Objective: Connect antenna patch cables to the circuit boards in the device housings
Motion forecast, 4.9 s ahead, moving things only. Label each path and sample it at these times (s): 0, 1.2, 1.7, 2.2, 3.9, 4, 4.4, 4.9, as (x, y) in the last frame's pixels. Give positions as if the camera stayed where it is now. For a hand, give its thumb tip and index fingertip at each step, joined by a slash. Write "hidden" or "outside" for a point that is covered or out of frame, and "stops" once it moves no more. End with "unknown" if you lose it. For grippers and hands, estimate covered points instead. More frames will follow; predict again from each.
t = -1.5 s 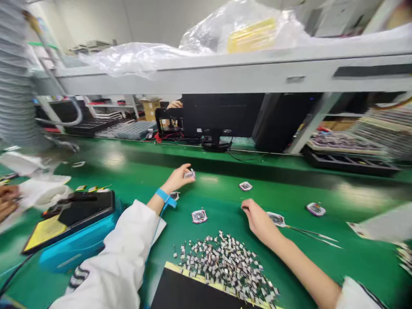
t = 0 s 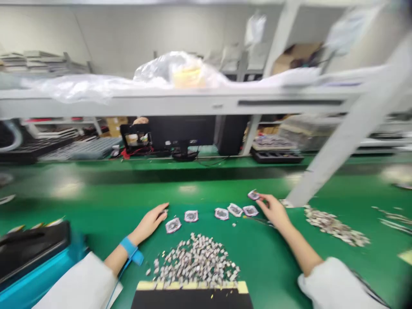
white power bank: (297, 77) (281, 62) outside hidden (299, 227) stops
white charger with cable: hidden hidden hidden hidden outside outside (174, 193) (155, 186)
purple-white housing with circuit board: (162, 213) hidden hidden (170, 218) hidden (161, 217) stops
right hand: (257, 198)/(256, 196) (277, 74)/(302, 52) outside unknown

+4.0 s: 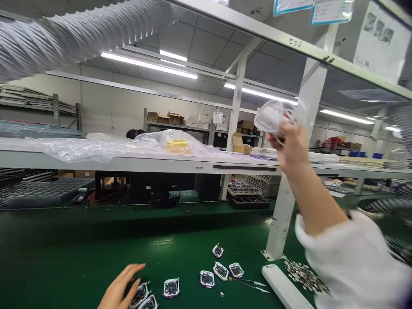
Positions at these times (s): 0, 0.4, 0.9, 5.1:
white charger with cable: (274, 119) (164, 257) (142, 249) hidden
left hand: (145, 276)/(150, 263) (166, 263)/(172, 249) (140, 244)/(144, 235) unknown
right hand: (277, 130)/(270, 123) (177, 257)/(166, 251) (170, 266)/(168, 246) unknown

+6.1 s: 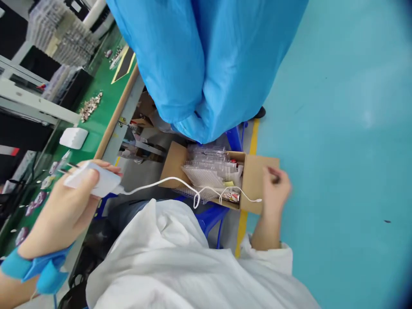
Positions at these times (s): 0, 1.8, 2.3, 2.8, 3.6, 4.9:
white charger with cable: hidden (188, 149) (204, 165) (200, 164) (165, 148) hidden
right hand: (260, 173)/(264, 172) (181, 162)/(181, 166) (204, 170)/(202, 173) (202, 169)/(200, 171) (167, 153)/(164, 153) unknown

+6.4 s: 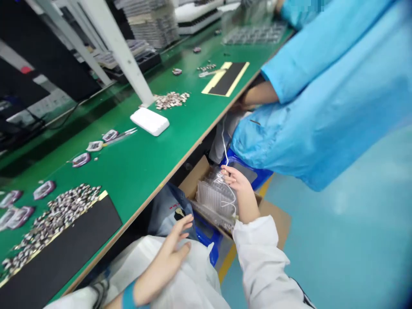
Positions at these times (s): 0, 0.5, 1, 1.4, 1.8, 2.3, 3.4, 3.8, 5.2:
white power bank: (150, 121) (150, 121) (150, 121) (150, 121) (150, 121) (146, 125) (147, 148) (148, 146) (151, 145)
white charger with cable: (227, 163) (197, 151) (183, 197) (193, 198) (180, 172) hidden (175, 141) (160, 167) (155, 162)
right hand: (223, 166)/(219, 171) (207, 140)/(213, 148) (212, 158)/(215, 156) (192, 222)/(193, 204) (175, 159)/(185, 171) (146, 133)/(160, 126) (168, 129)/(169, 140) (157, 165)/(169, 179) (154, 158)/(162, 177)

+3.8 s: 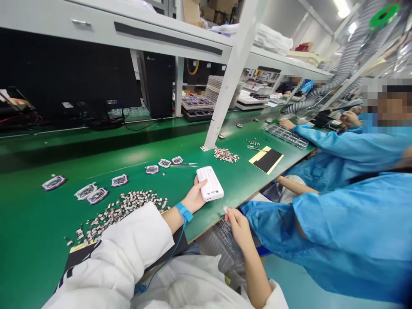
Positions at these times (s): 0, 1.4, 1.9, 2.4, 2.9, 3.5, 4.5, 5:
white power bank: (210, 184) (213, 184) (214, 185) (209, 181) (211, 179) (214, 179) (200, 186) (201, 186)
white charger with cable: (226, 210) (224, 204) (221, 203) (221, 198) (222, 200) (220, 204) hidden (222, 203)
left hand: (209, 181)/(204, 172) (208, 179)/(213, 175) (212, 183)/(204, 172) (210, 181)/(195, 171) (213, 184)/(193, 170) (204, 174)/(200, 164) (197, 173)/(203, 168) (194, 170)/(203, 168)
right hand: (228, 209)/(228, 222) (227, 203)/(224, 218) (225, 202)/(222, 218) (223, 195)/(223, 211) (223, 197)/(223, 211) (220, 203)/(218, 212) unknown

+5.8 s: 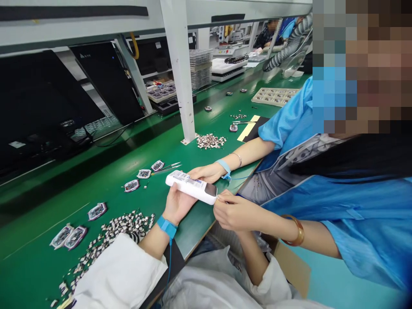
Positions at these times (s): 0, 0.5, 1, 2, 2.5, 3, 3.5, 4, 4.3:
white power bank: (191, 187) (196, 173) (194, 158) stops
white charger with cable: (218, 197) hidden hidden hidden (222, 163) stops
left hand: (179, 180)/(187, 173) (192, 178)/(182, 165) (189, 185)/(193, 181) (186, 189)/(191, 185) stops
right hand: (221, 192)/(221, 203) (222, 209)/(220, 213) unknown

